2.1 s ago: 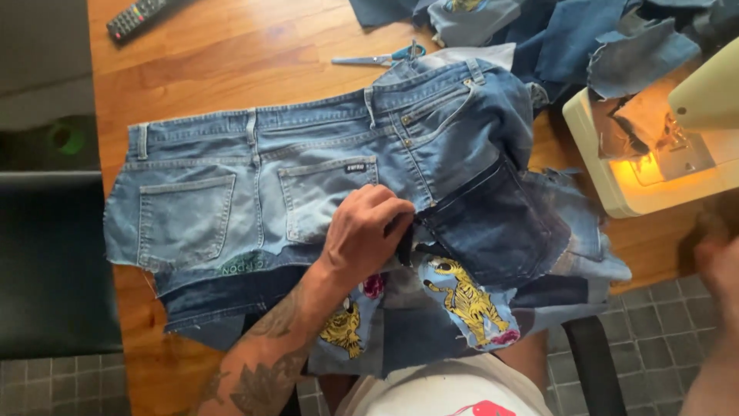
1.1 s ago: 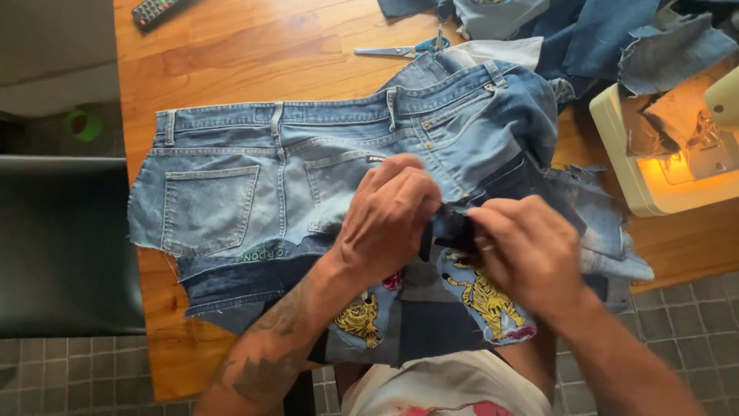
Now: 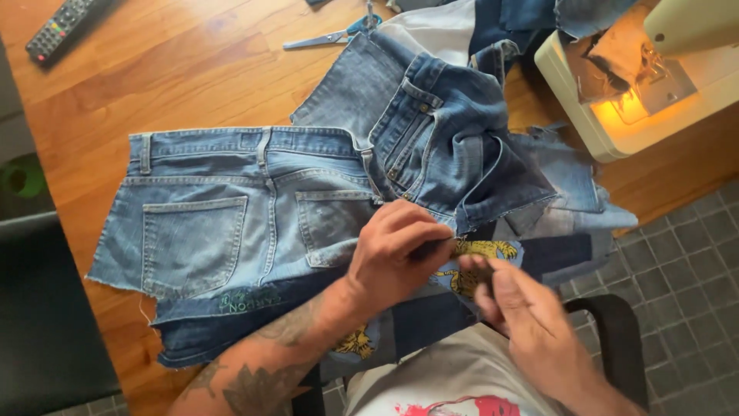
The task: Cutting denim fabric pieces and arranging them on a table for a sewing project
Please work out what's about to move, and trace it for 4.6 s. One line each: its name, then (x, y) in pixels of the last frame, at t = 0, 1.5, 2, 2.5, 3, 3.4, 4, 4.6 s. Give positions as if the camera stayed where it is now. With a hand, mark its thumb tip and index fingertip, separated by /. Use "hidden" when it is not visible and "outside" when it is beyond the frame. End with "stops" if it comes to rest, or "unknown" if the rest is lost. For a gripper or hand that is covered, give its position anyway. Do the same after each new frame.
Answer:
blue-handled thread snips: hidden (460, 290) (462, 289) (494, 271) (530, 227) (511, 269) (477, 276) (475, 276)
right hand: (498, 272)/(458, 268) (460, 257)/(451, 289) (456, 261)/(459, 295) (498, 255)/(481, 270) (483, 219)/(493, 235) (523, 260)/(487, 283) (475, 257)/(463, 282) (474, 255)/(464, 283)

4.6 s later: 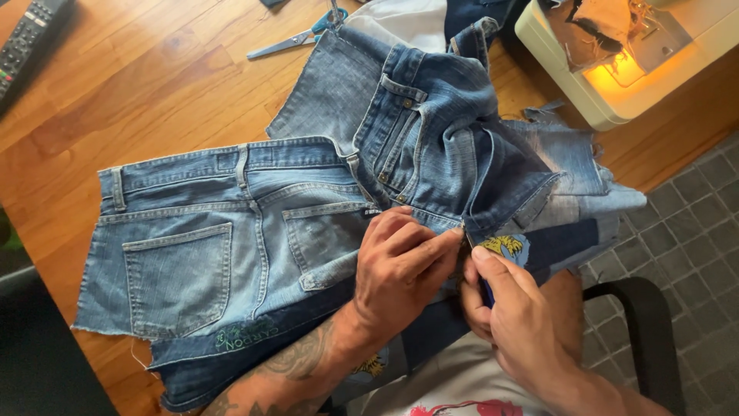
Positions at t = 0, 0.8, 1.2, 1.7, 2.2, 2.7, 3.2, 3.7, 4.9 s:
blue-handled thread snips: (482, 275) (511, 246) (541, 218) (535, 224) (494, 267) (496, 255) (493, 251) (524, 204) (538, 241)
right hand: (477, 253)/(470, 285) (484, 243)/(487, 264) (491, 207)/(510, 250) (496, 225)/(530, 276) (480, 277)/(484, 263) (487, 260)/(497, 239) (486, 257)/(494, 240) (480, 220)/(507, 219) (511, 253)/(531, 225)

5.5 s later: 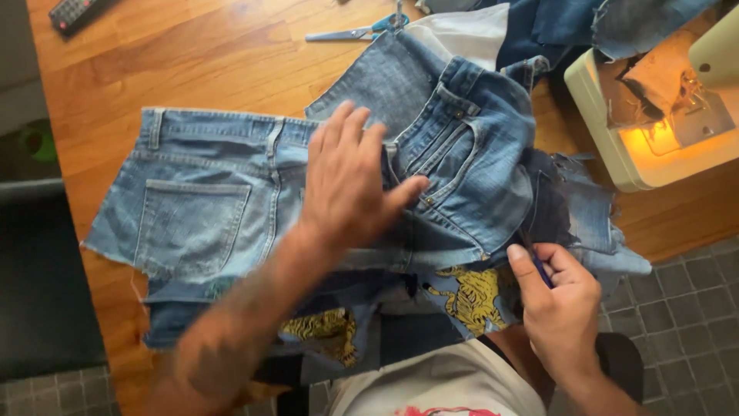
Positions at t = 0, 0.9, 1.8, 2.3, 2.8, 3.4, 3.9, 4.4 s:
patchwork denim jeans piece: (364, 231) (361, 208) stops
blue-handled thread snips: (538, 265) (544, 273) (516, 213) (511, 245) (483, 265) (489, 262) (507, 213) (502, 269)
left hand: (425, 182)/(383, 125) (451, 242)/(422, 224) (438, 210)/(437, 234) (440, 225)/(438, 241) (442, 228)/(445, 231) (435, 228)/(434, 245) (444, 219)/(442, 225) (433, 218)/(430, 237)
right hand: (516, 249)/(518, 265) (525, 258)/(505, 261) (497, 201)/(501, 193) (511, 223)/(485, 238) (478, 244)/(461, 274) (486, 241)/(471, 277) (496, 208)/(491, 199) (499, 244)/(480, 276)

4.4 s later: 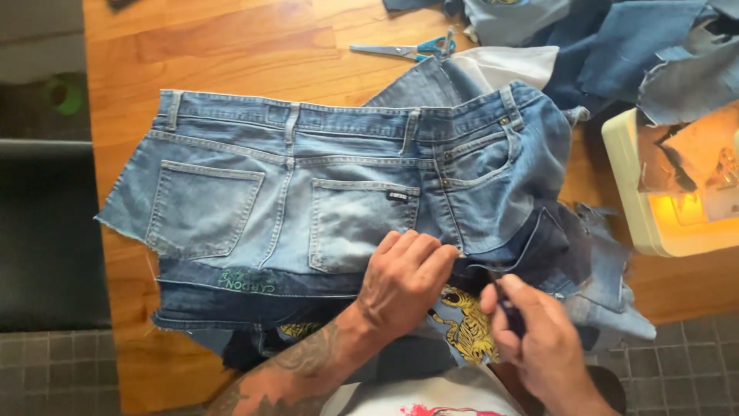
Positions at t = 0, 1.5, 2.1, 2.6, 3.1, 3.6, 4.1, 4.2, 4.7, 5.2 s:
blue-handled thread snips: (508, 303) (478, 297) (495, 296) (485, 303) (486, 298) (487, 294) (487, 290) (487, 290) (483, 280) (490, 284)
left hand: (450, 244)/(444, 262) (469, 270)/(467, 264) (467, 276)/(469, 268) (464, 271)/(466, 262) (461, 277)/(469, 266) (455, 265)/(458, 260) (461, 263)/(459, 256) (461, 265)/(459, 259) (465, 271)/(465, 261) (465, 269)/(465, 262)
right hand: (509, 278)/(484, 305) (483, 277)/(473, 317) (498, 274)/(485, 301) (483, 279)/(467, 316) (482, 269)/(491, 324) (480, 301)/(476, 296) (481, 294)/(495, 271) (480, 293)/(495, 274) (474, 279)/(488, 261) (480, 281)/(497, 264)

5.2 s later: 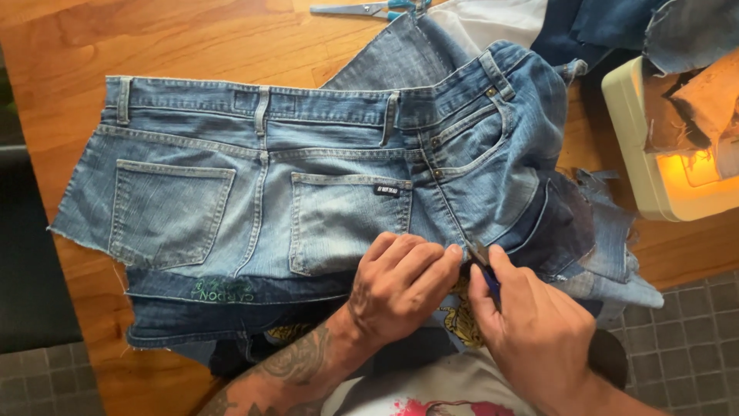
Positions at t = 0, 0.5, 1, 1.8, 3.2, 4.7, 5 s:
blue-handled thread snips: (486, 269) (478, 263) (484, 264) (478, 247) (485, 243) (480, 244) (479, 245)
left hand: (459, 260)/(458, 252) (458, 264)/(457, 255) (457, 261)/(456, 254) (455, 262)/(453, 258) (417, 233)/(411, 227) (452, 250)/(442, 223) (450, 252)/(441, 224)
right hand: (475, 267)/(492, 248) (469, 260)/(480, 238) (475, 265)/(489, 244) (471, 248)/(481, 226) (473, 243)/(487, 220) (463, 245)/(474, 219) (465, 247)/(476, 221)

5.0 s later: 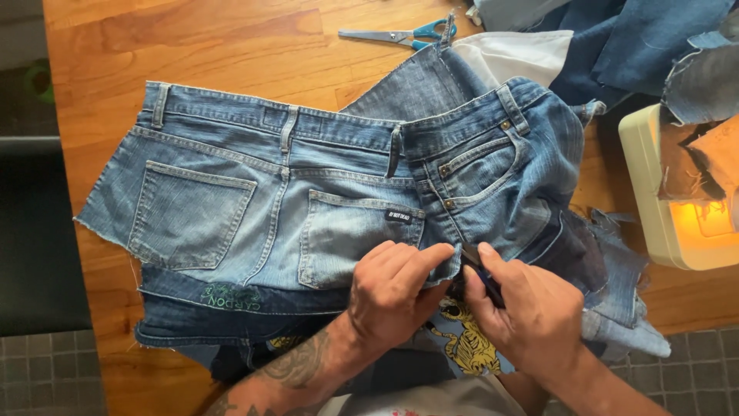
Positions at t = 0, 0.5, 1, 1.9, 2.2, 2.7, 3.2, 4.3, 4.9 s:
blue-handled thread snips: (483, 273) (479, 269) (479, 262) (477, 257) (476, 256) (481, 257) (472, 248) (472, 242) (473, 229)
left hand: (452, 278)/(447, 249) (454, 275)/(448, 251) (452, 274)/(448, 254) (448, 274)/(447, 258) (447, 270)/(444, 255) (443, 263)/(438, 249) (445, 268)/(442, 258) (442, 270)/(435, 258) (430, 256)/(423, 255)
right hand: (468, 274)/(481, 248) (464, 266)/(479, 242) (465, 261)/(483, 238) (463, 256)/(481, 230) (460, 253)/(479, 228) (469, 259)/(481, 239) (457, 248)/(473, 226) (457, 245)/(474, 225) (463, 233)/(476, 215)

